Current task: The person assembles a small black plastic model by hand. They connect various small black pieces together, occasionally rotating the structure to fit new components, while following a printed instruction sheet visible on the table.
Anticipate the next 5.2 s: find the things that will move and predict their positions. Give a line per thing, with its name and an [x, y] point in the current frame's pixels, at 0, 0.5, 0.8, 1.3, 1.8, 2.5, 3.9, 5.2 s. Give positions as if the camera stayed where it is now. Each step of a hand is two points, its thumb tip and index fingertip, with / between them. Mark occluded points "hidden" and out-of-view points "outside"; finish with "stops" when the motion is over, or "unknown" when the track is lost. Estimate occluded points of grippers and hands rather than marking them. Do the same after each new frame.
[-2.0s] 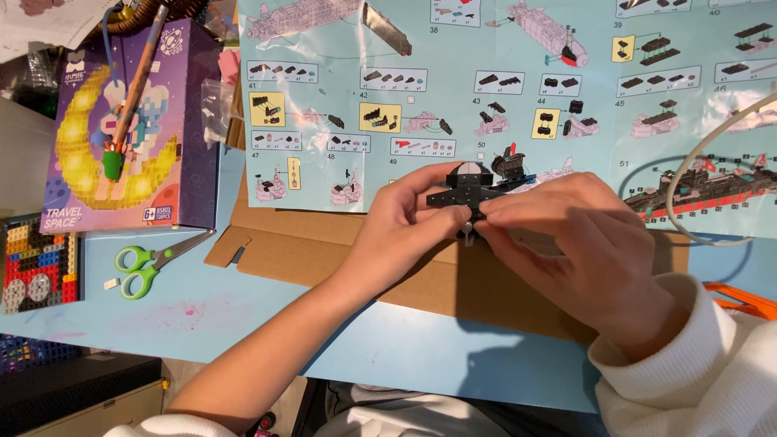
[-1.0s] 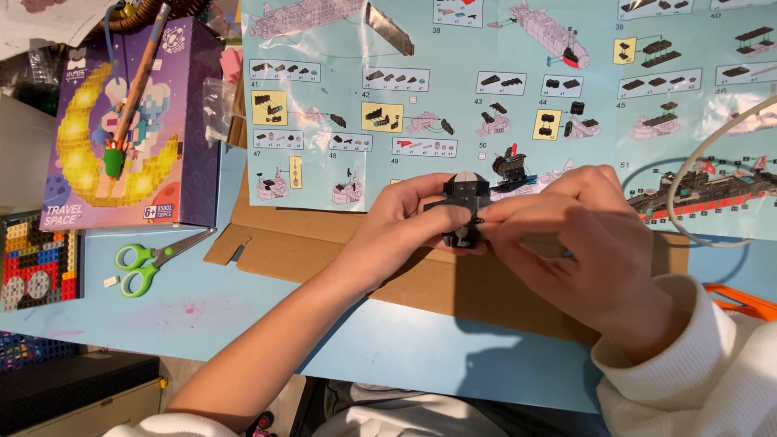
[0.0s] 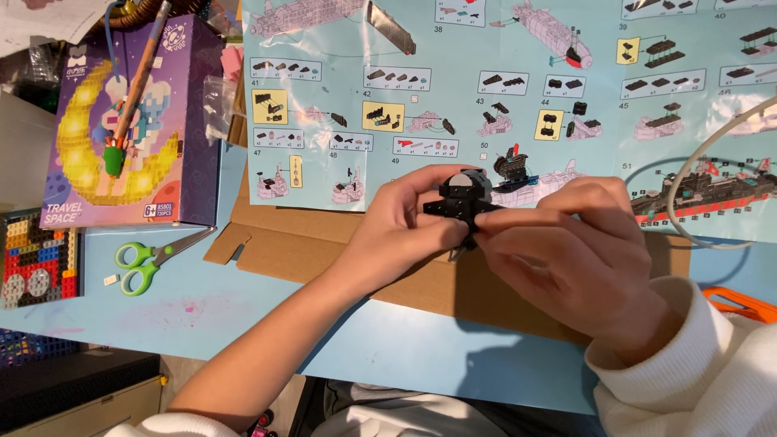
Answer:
black and grey brick model: [464, 204] [460, 191] [462, 200] [475, 191] [489, 188] [460, 157] [470, 176] [474, 184]
small black clip piece: hidden hidden hidden hidden hidden [542, 189] [494, 190] hidden
left hand: [460, 231]/[483, 181] [439, 191]/[486, 187] [439, 205]/[472, 198] [475, 208]/[478, 157] [475, 214]/[478, 141] [448, 185]/[457, 142] [457, 198]/[476, 159] [462, 210]/[480, 172]
right hand: [491, 228]/[499, 241] [511, 212]/[518, 167] [495, 228]/[488, 170] [500, 212]/[488, 162] [517, 193]/[478, 178] [549, 198]/[523, 134] [514, 193]/[505, 186] [521, 206]/[496, 199]

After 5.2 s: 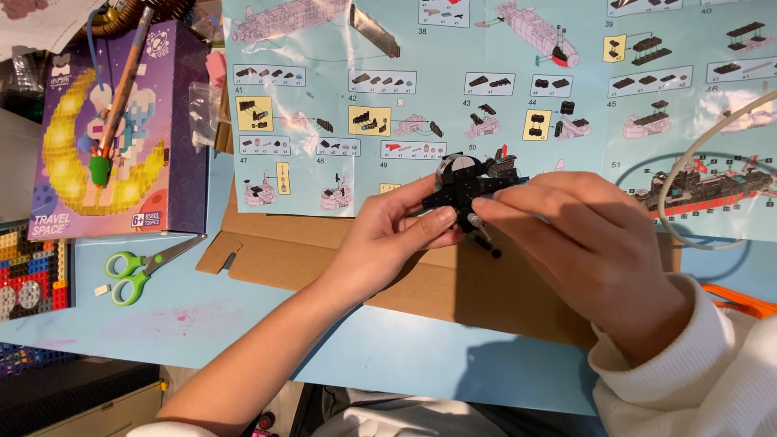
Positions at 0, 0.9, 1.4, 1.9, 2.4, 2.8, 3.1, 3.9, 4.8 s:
black and grey brick model: [461, 188] [460, 189] [453, 200] [446, 201] [445, 204] [408, 173] [422, 179] [441, 199] [474, 185]
small black cylindrical piece: [483, 243] [483, 243] [483, 243] [483, 243] [483, 243] [483, 243] [484, 239] [522, 181] [534, 166]
left hand: [450, 215]/[468, 175] [461, 217]/[470, 181] [440, 210]/[472, 203] [430, 204]/[465, 183] [434, 215]/[454, 201] [398, 182]/[418, 145] [418, 192]/[422, 141] [421, 187]/[456, 150] [454, 205]/[461, 152]
right hand: [507, 211]/[483, 204] [486, 224]/[479, 204] [486, 221]/[493, 208] [477, 228]/[466, 180] [478, 231]/[467, 188] [541, 186]/[517, 177] [492, 250]/[488, 234] [521, 192]/[527, 170] [545, 167]/[546, 158]

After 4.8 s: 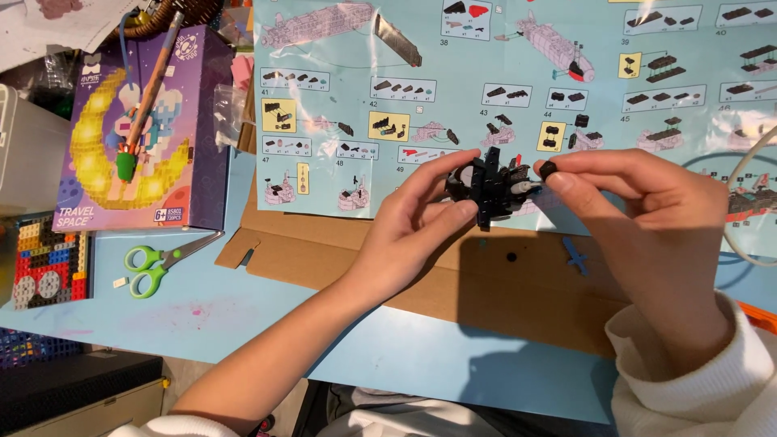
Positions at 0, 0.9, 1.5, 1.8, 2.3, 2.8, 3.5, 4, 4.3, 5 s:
black and grey brick model: [488, 188] [495, 178] [496, 178] [497, 176] [496, 179] [489, 190] [506, 230] [493, 241] [472, 241] [452, 257]
small black cylindrical piece: [548, 171] [495, 203] hidden hidden hidden hidden hidden hidden hidden hidden
left hand: [468, 207]/[476, 157] [481, 220]/[477, 190] [480, 217]/[486, 170] [479, 217]/[485, 179] [479, 219]/[483, 176] [474, 210]/[475, 162] [480, 220]/[494, 193] [469, 206]/[504, 202] [459, 190]/[496, 208] [461, 210]/[468, 240]
right hand: [558, 173]/[559, 164] [510, 204]/[513, 203] [512, 197]/[517, 192] [506, 200]/[510, 201] [504, 202]/[512, 197] [507, 192]/[502, 173] [517, 197]/[508, 192] [523, 200]/[513, 195] [504, 215]/[505, 211] [486, 254]/[484, 221]

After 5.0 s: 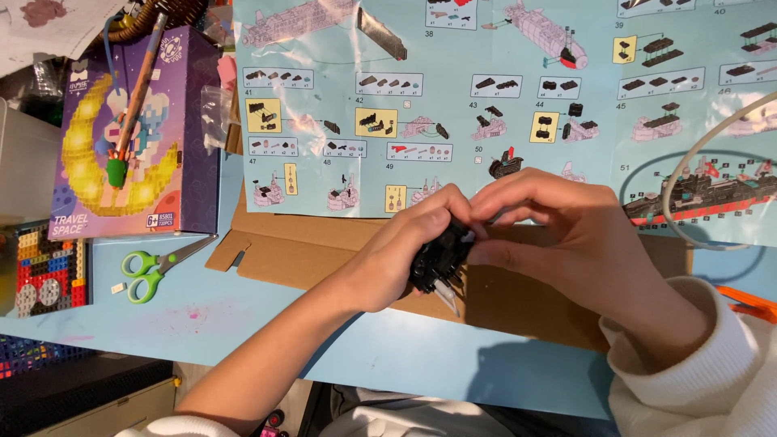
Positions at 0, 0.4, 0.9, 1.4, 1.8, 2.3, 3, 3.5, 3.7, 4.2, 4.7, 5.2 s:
black and grey brick model: [441, 256] [451, 276] [448, 271] [436, 240] [443, 246] [469, 192] [466, 191] [467, 203] [462, 204] [469, 204] [467, 211] [431, 176]
left hand: [448, 208]/[457, 238] [458, 233]/[478, 264] [455, 223]/[477, 260] [431, 168]/[473, 211] [410, 150]/[467, 232] [476, 228]/[469, 177] [465, 220]/[466, 184] [461, 233]/[468, 194] [458, 234]/[465, 197] [464, 231]/[466, 200] [471, 238]/[479, 195] [430, 172]/[426, 173]
right hand: [474, 252]/[471, 218] [478, 275]/[454, 214] [479, 266]/[454, 205] [476, 241]/[454, 198] [473, 258]/[470, 218] [492, 221]/[488, 179] [500, 212]/[498, 183] [501, 217]/[489, 184] [496, 220]/[483, 187] [505, 201]/[494, 168] [503, 211]/[486, 172] [565, 177]/[546, 169]

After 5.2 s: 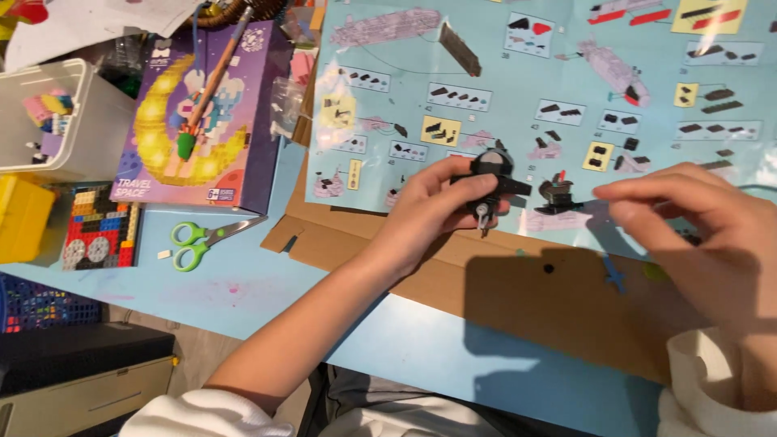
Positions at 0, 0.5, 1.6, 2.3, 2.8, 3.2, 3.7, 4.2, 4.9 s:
black and grey brick model: [492, 185] [495, 182] [502, 192] [500, 188] [499, 190] [503, 194] [504, 194] [506, 196] [530, 215]
tiny translucent teal stud: [520, 252] [520, 252] [520, 252] [520, 252] [520, 252] [520, 252] [520, 252] [540, 223] hidden
left hand: [493, 180]/[486, 181] [497, 180]/[502, 170] [500, 189]/[507, 181] [498, 186]/[499, 178] [497, 187]/[499, 181] [499, 195]/[494, 180] [486, 188]/[492, 178] [491, 188]/[493, 176] [521, 212]/[524, 194]
right hand: [620, 202]/[601, 192] [564, 281]/[545, 269] [689, 178]/[691, 187] [676, 200]/[616, 220] [571, 225]/[561, 187] [567, 219]/[569, 181] [522, 257]/[519, 233] [550, 226]/[548, 221] [546, 210]/[546, 202]

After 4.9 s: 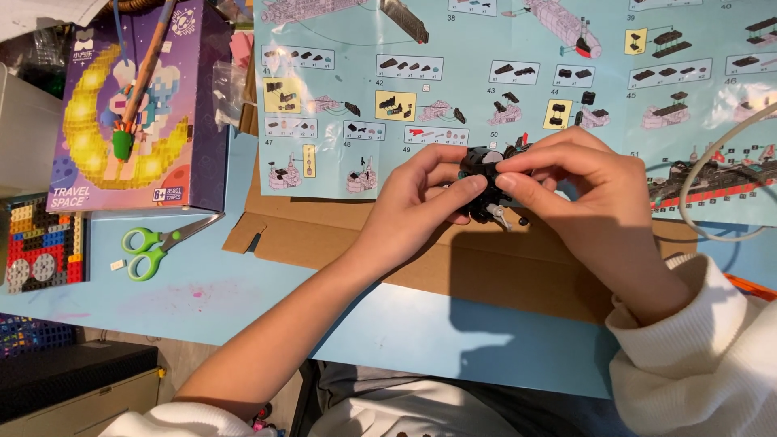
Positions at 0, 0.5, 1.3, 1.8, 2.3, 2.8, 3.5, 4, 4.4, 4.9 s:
black and grey brick model: [488, 183] [492, 180] [493, 178] [496, 178] [496, 181] [497, 182] [492, 182] [507, 184] [506, 193] [501, 195]
left hand: [478, 180]/[481, 163] [480, 188]/[477, 158] [475, 187]/[481, 153] [472, 189]/[482, 151] [465, 190]/[478, 151] [467, 191]/[480, 152] [475, 185]/[483, 158] [482, 223]/[490, 148] [477, 213]/[490, 164] [475, 209]/[488, 163]
right hand: [503, 176]/[502, 167] [510, 178]/[506, 144] [510, 180]/[502, 143] [522, 188]/[512, 146] [524, 191]/[515, 150] [522, 194]/[515, 149] [508, 186]/[503, 146] [530, 184]/[518, 139] [521, 198]/[509, 150] [517, 201]/[505, 153]

